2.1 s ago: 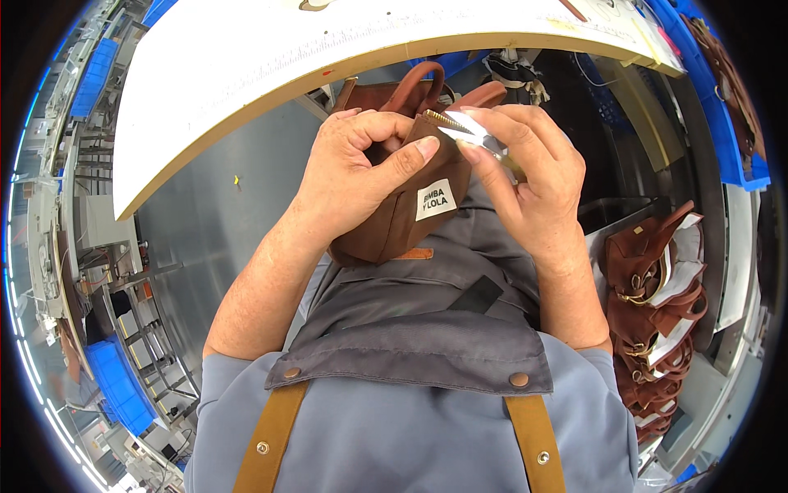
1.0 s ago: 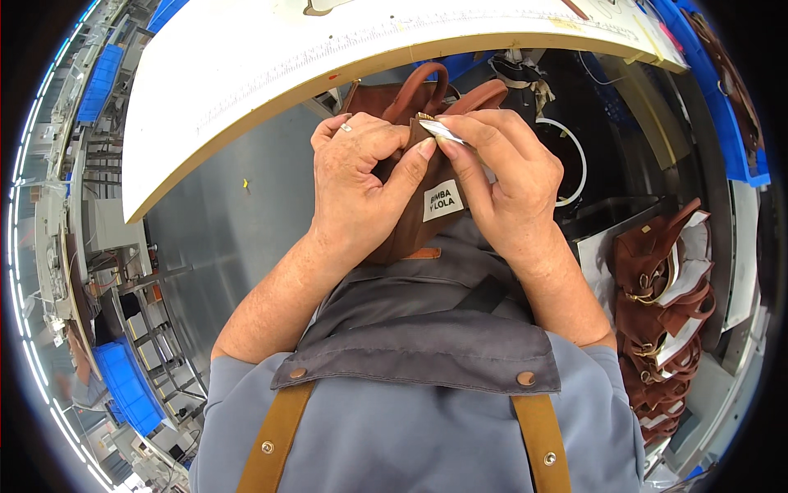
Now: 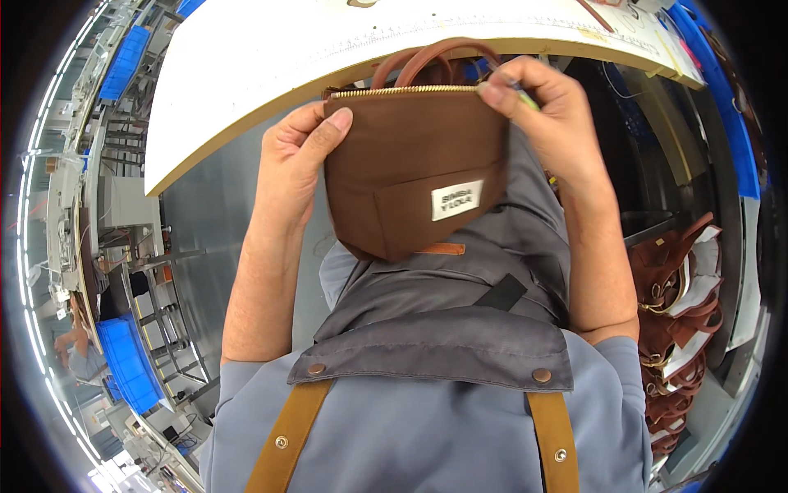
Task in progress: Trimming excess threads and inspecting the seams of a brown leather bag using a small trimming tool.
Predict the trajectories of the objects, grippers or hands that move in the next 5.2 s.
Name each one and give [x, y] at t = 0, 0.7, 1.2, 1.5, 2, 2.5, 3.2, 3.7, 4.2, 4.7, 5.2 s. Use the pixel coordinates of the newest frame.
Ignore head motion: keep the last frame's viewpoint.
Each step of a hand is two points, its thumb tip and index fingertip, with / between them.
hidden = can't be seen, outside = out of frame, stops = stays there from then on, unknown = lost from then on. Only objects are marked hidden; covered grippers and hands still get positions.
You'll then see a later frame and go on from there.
brown zippered handbag with white label: [416, 166] [523, 190] [510, 185] [511, 184] [513, 184] [508, 184] [511, 188] [513, 190] [515, 189] stops
small thread snips: [520, 95] [557, 142] [527, 125] [529, 125] [515, 119] [524, 126] [525, 127] [527, 120] [530, 121] [525, 120] [560, 118]
left hand: [344, 112]/[357, 110] [496, 117]/[498, 109] [485, 114]/[490, 104] [485, 116]/[490, 108] [492, 118]/[495, 110] [484, 123]/[487, 110] unknown
right hand: [481, 92]/[488, 95] [541, 150]/[550, 115] [511, 134]/[521, 92] [512, 132]/[523, 92] [515, 135]/[521, 99] [508, 133]/[517, 96] [512, 132]/[519, 97] [530, 129]/[525, 96] [532, 131]/[528, 98] [529, 131]/[521, 96] [533, 126]/[536, 96]

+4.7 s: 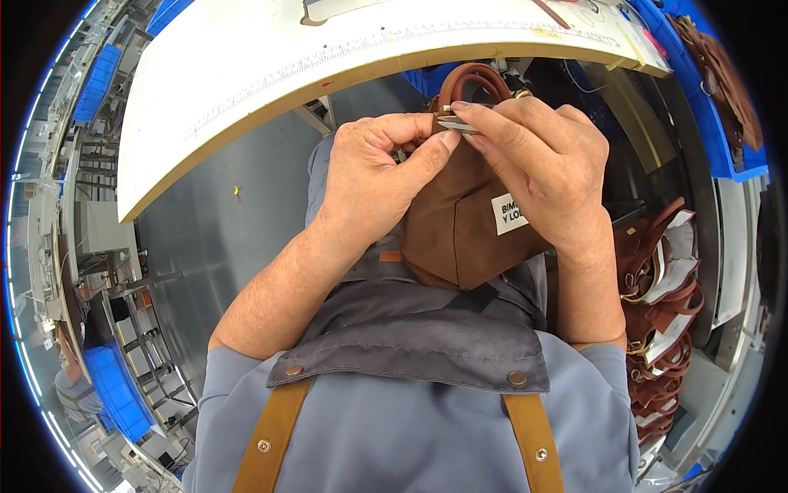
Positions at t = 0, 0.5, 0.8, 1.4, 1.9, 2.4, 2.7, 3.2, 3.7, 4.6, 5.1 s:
brown zippered handbag with white label: [470, 197] [469, 191] [468, 190] [467, 191] [466, 190] [469, 195] [476, 185] [472, 185] [460, 184] [460, 184] [467, 183]
small thread snips: [474, 128] [510, 122] [493, 135] [487, 137] [487, 135] [477, 125] [520, 115] [528, 100] [487, 122] [479, 125] [508, 113]
left hand: [450, 143]/[455, 130] [444, 139]/[448, 125] [439, 128]/[447, 116] [438, 131]/[444, 115] [438, 133]/[442, 119] [440, 133]/[443, 122] [433, 129]/[439, 115] [456, 131]/[445, 106] [448, 122]/[441, 110] [447, 129]/[440, 113] [440, 122]/[438, 107]
right hand: [479, 138]/[468, 105] [484, 133]/[484, 103] [474, 143]/[482, 108] [468, 145]/[475, 107] [468, 144]/[475, 108] [471, 138]/[475, 110] [486, 118]/[506, 72] [485, 104]/[492, 110] [471, 130]/[475, 92] [465, 132]/[467, 100] [477, 110]/[482, 87]

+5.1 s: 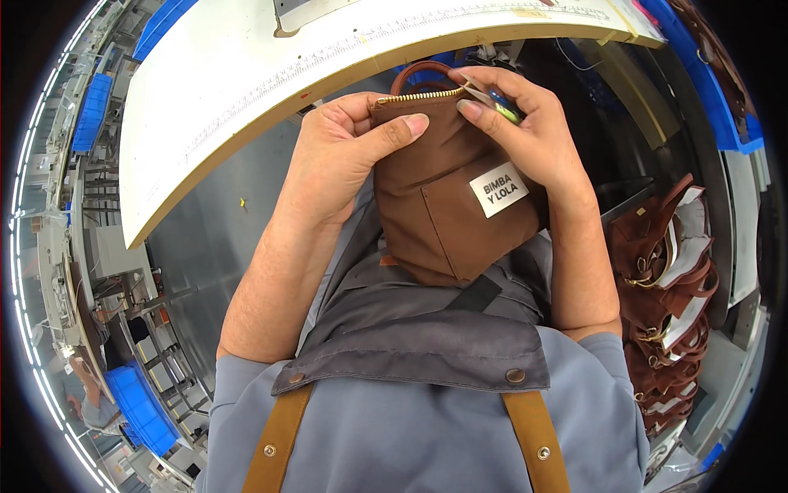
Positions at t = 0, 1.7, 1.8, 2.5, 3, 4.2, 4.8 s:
small thread snips: [495, 104] [460, 109] [460, 110] [477, 104] [478, 115] [467, 110] [503, 86]
left hand: [421, 122]/[420, 106] [423, 118]/[416, 102] [423, 117]/[416, 102] [413, 110]/[412, 102] [421, 112]/[417, 101] [424, 116]/[421, 104] [410, 106]/[410, 94]
right hand: [461, 104]/[465, 79] [446, 119]/[444, 86] [446, 120]/[445, 87] [464, 112]/[464, 79] [457, 122]/[458, 85] [452, 121]/[454, 96] [473, 94]/[478, 92]

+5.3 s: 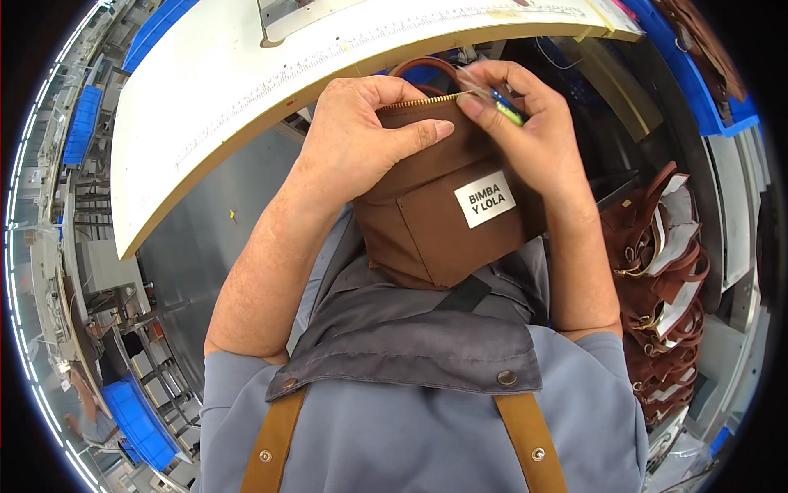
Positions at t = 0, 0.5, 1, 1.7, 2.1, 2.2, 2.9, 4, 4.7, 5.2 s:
brown zippered handbag with white label: [448, 185] [443, 185] [440, 183] [440, 180] [442, 178] [442, 178] [452, 175] [433, 175] stops
small thread snips: [496, 102] [470, 120] [461, 117] [477, 116] [472, 115] [473, 115] [501, 95] [459, 123] [459, 123] [444, 118]
left hand: [448, 133]/[430, 118] [429, 129]/[424, 116] [427, 129]/[419, 116] [431, 124]/[418, 112] [430, 123]/[419, 108] [431, 123]/[420, 108] [437, 126]/[430, 109] [425, 136]/[422, 110] stops
right hand: [461, 102]/[468, 80] [449, 127]/[450, 93] [446, 124]/[446, 97] [455, 120]/[458, 89] [449, 123]/[452, 89] [450, 123]/[451, 89] [469, 104]/[471, 55] [450, 132]/[445, 97] [449, 130]/[445, 96] [444, 127]/[440, 105]

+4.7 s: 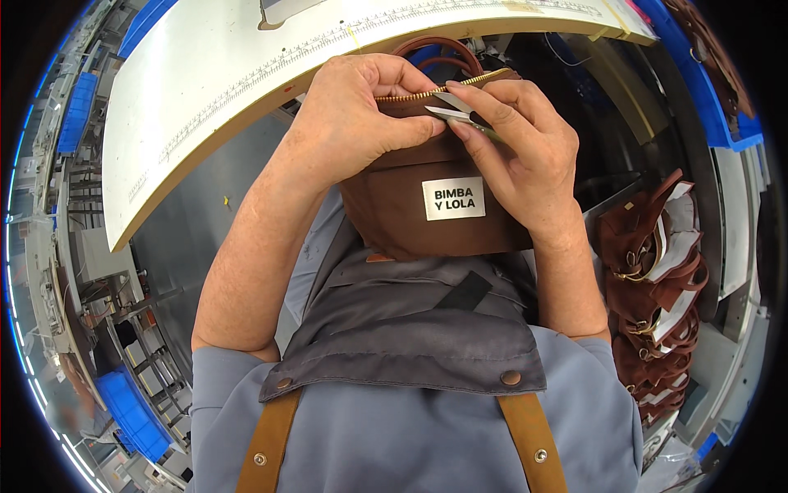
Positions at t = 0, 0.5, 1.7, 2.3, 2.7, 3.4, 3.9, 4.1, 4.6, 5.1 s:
brown zippered handbag with white label: [440, 170] [440, 168] [444, 171] [446, 169] [449, 169] [449, 172] [450, 164] [446, 172] [453, 192] [436, 210]
small thread snips: [470, 117] [454, 112] [481, 117] [504, 111] [495, 120] [494, 121] [480, 109] [468, 119] [505, 113] [483, 155]
left hand: [433, 130]/[429, 103] [432, 130]/[429, 101] [433, 131]/[425, 107] [441, 124]/[438, 102] [443, 121]/[441, 104] [443, 127]/[441, 109] [443, 120]/[440, 103] [435, 130]/[430, 117] [409, 162]/[413, 134] [415, 173]/[402, 151]
right hand: [459, 124]/[457, 88] [453, 121]/[450, 97] [464, 123]/[470, 92] [487, 115]/[494, 86] [476, 124]/[485, 92] [477, 127]/[483, 95] [477, 119]/[478, 98] [473, 129]/[477, 106] [482, 132]/[488, 92] [472, 157]/[472, 138]

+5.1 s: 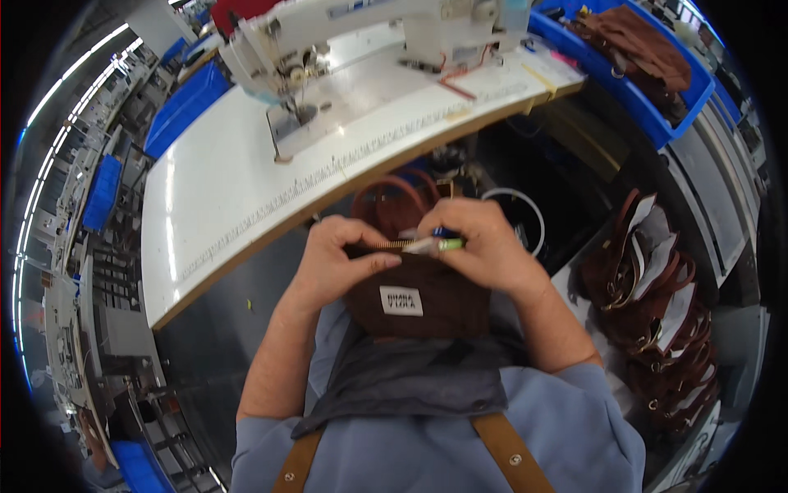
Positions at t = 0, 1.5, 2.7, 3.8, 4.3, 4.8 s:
brown zippered handbag with white label: [412, 287] [408, 266] stops
small thread snips: [437, 243] [427, 220] [433, 221] [440, 218] [431, 217] [447, 214]
left hand: [395, 264]/[384, 250] [405, 238]/[397, 222] [404, 239]/[399, 223] [404, 236]/[403, 220] stops
right hand: [430, 246]/[427, 233] [420, 226]/[416, 207] [423, 228]/[423, 206] [427, 226]/[430, 205] [426, 225]/[428, 208] [434, 222]/[438, 201]

